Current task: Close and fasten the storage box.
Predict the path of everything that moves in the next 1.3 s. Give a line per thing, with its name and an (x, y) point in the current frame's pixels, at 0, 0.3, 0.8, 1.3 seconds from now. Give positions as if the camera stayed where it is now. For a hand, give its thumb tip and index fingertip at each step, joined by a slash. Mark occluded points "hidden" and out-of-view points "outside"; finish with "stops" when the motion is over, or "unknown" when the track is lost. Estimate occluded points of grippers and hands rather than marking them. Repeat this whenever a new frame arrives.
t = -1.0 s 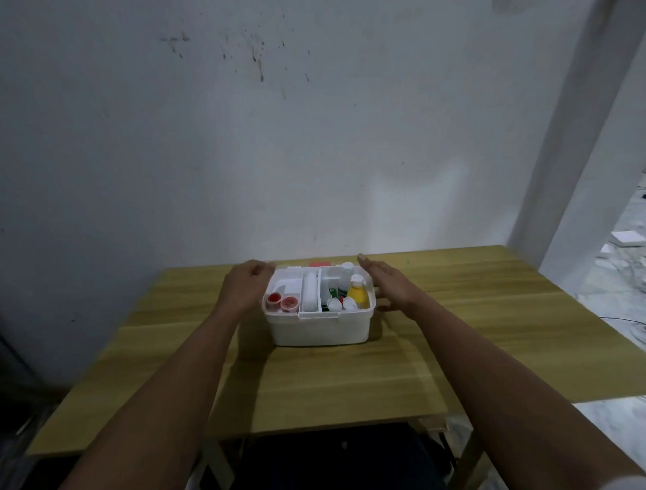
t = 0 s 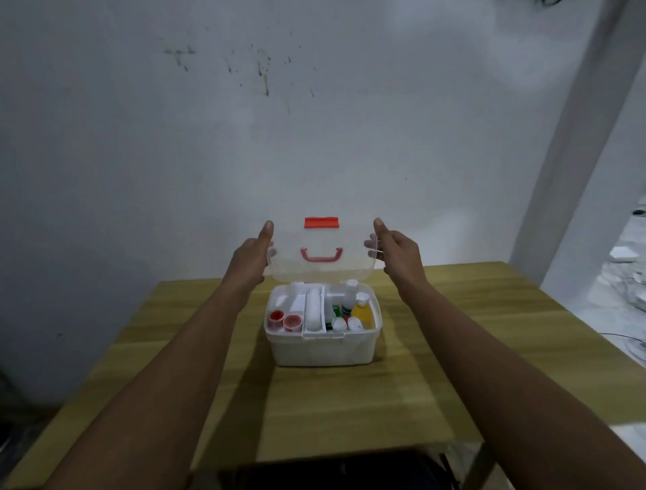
clear storage box lid with red handle and latch: (322, 251) (323, 297) (323, 310) (331, 290)
left hand: (268, 222)/(273, 240) (283, 278)/(279, 284) (309, 330)/(281, 294) (316, 329)/(288, 273)
right hand: (378, 222)/(369, 239) (370, 283)/(367, 278) (333, 339)/(358, 293) (347, 325)/(364, 277)

